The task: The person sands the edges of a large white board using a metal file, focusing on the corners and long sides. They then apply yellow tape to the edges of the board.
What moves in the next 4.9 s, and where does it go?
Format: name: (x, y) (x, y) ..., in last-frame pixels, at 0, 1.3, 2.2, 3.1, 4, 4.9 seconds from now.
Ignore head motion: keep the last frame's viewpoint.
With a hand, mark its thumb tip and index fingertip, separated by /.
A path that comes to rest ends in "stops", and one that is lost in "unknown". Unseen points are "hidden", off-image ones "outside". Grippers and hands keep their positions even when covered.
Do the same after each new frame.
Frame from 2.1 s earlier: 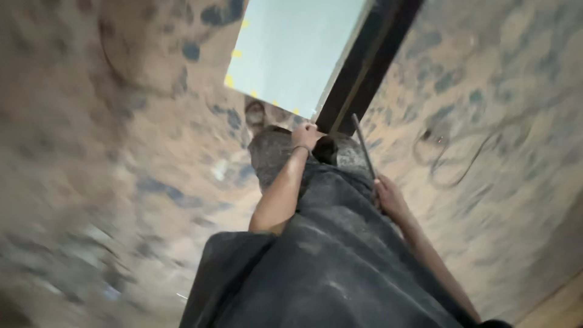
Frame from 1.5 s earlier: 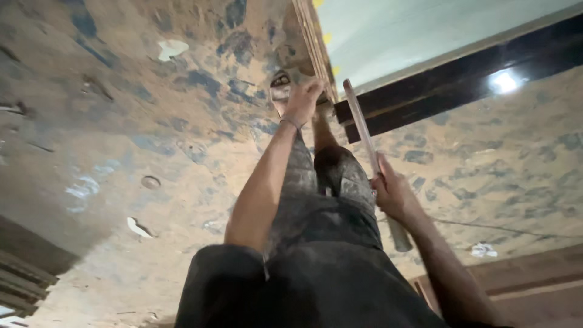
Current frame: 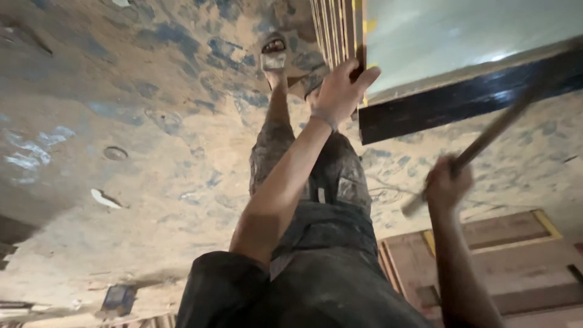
long metal file: (483, 141) (455, 114) (383, 148) (372, 134) (374, 126) (373, 196)
left hand: (377, 70)/(360, 83) (383, 62)/(362, 74) (344, 100)/(338, 68) (355, 80)/(359, 83) (357, 92)/(356, 76) (364, 119)/(342, 84)
right hand: (444, 159)/(439, 163) (468, 98)/(461, 94) (391, 177)/(396, 144) (373, 165)/(378, 122) (377, 171)/(381, 129) (382, 221)/(384, 195)

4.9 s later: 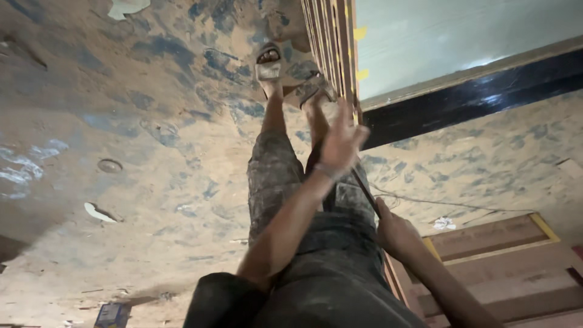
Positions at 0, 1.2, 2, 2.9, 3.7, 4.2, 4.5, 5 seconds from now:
long metal file: (372, 200) (380, 213) (422, 132) (430, 106) (461, 110) (476, 100) (489, 99) (507, 88)
left hand: (360, 123)/(337, 89) (445, 109)/(461, 81) (341, 116)/(334, 96) (362, 110)/(351, 107) (387, 107)/(376, 107) (406, 98)/(393, 101) (412, 94)/(405, 95) (426, 84)/(421, 89)
right hand: (381, 226)/(382, 199) (393, 234)/(390, 217) (458, 169)/(441, 139) (464, 106)/(479, 113) (496, 112)/(473, 88) (512, 108)/(480, 85) (531, 104)/(496, 85) (537, 105)/(508, 84)

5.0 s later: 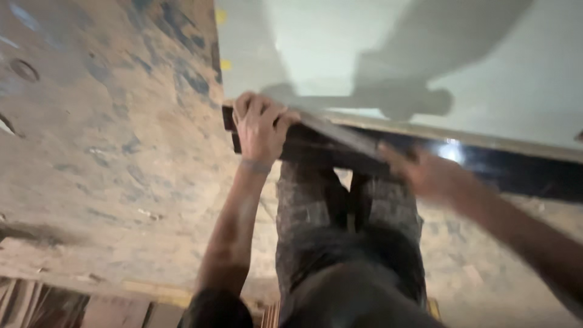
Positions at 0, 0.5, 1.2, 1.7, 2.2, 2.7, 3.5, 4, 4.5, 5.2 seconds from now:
long metal file: (363, 144) (423, 151) (451, 162) (465, 162) (387, 116) (222, 129) (204, 123) (384, 107) (472, 158) (399, 145)
left hand: (292, 105)/(286, 107) (313, 109)/(313, 106) (274, 105)/(274, 108) (190, 110)/(153, 89) (230, 151)/(210, 132) (288, 156)/(279, 130) (288, 152)/(280, 122) (236, 147)/(215, 128) (354, 131)/(351, 128) (339, 121)/(336, 117)
right hand: (386, 173)/(374, 144) (449, 175)/(437, 148) (458, 199)/(457, 169) (450, 204)/(451, 211) (404, 171)/(405, 142) (233, 143)/(226, 121) (213, 133)/(201, 115) (386, 137)/(402, 120) (497, 198)/(494, 165) (422, 161)/(421, 147)

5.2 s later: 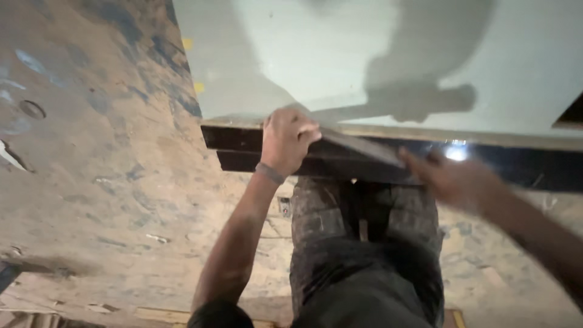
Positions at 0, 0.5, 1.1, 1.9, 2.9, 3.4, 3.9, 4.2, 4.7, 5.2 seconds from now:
long metal file: (383, 153) (406, 147) (438, 170) (538, 140) (514, 177) (464, 176) (481, 164) (499, 164) (515, 163) (531, 167)
left hand: (320, 134)/(317, 130) (330, 132)/(328, 128) (366, 146)/(366, 149) (409, 141)/(406, 142) (376, 136)/(373, 138) (398, 145)/(397, 139) (404, 141)/(403, 141) (415, 148)/(414, 150) (442, 149)/(440, 149) (453, 144)/(450, 143)
right hand: (407, 167)/(407, 152) (435, 175)/(416, 144) (465, 197)/(445, 167) (560, 174)/(559, 143) (527, 204)/(526, 176) (498, 207)/(473, 177) (511, 167)/(508, 187) (521, 185)/(496, 152) (537, 180)/(519, 159) (555, 180)/(535, 167)

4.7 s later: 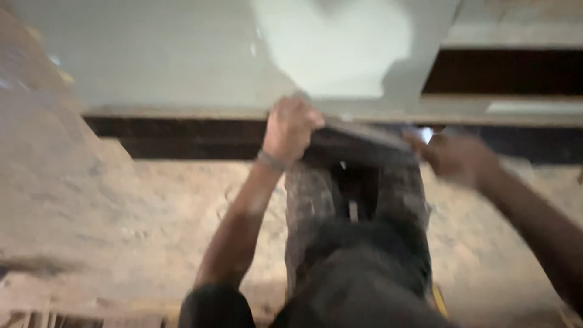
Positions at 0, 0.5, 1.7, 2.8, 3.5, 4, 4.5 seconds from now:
long metal file: (390, 139) (407, 143) (477, 156) outside (541, 178) (535, 187) (544, 186)
left hand: (318, 126)/(315, 126) (332, 121)/(329, 120) (386, 122)/(390, 124) (421, 125)/(419, 126) (395, 124)/(400, 127) (288, 119)/(288, 121) (83, 212)/(68, 200)
right hand: (417, 156)/(407, 137) (431, 155)/(422, 144) (503, 179)/(487, 147) outside (545, 203)/(545, 177) (535, 210)/(533, 182) (547, 211)/(550, 184)

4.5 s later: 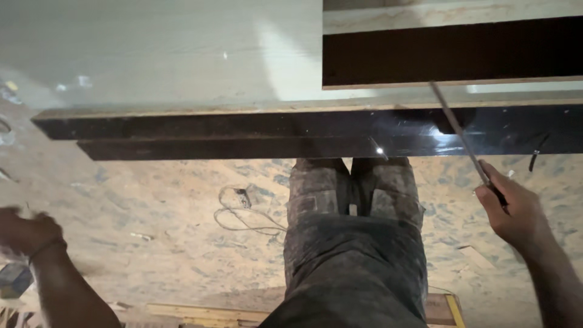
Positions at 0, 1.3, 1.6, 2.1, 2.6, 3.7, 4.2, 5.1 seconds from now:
long metal file: (476, 164) (448, 115) (574, 89) outside outside outside outside outside
left hand: (42, 209)/(27, 198) (361, 104)/(352, 100) (367, 138)/(351, 138) (389, 157)/(380, 152) (538, 160)/(518, 150) outside (478, 149)/(481, 140) (480, 182)/(481, 155)
right hand: (479, 190)/(483, 161) (472, 135)/(450, 107) outside outside outside outside outside outside

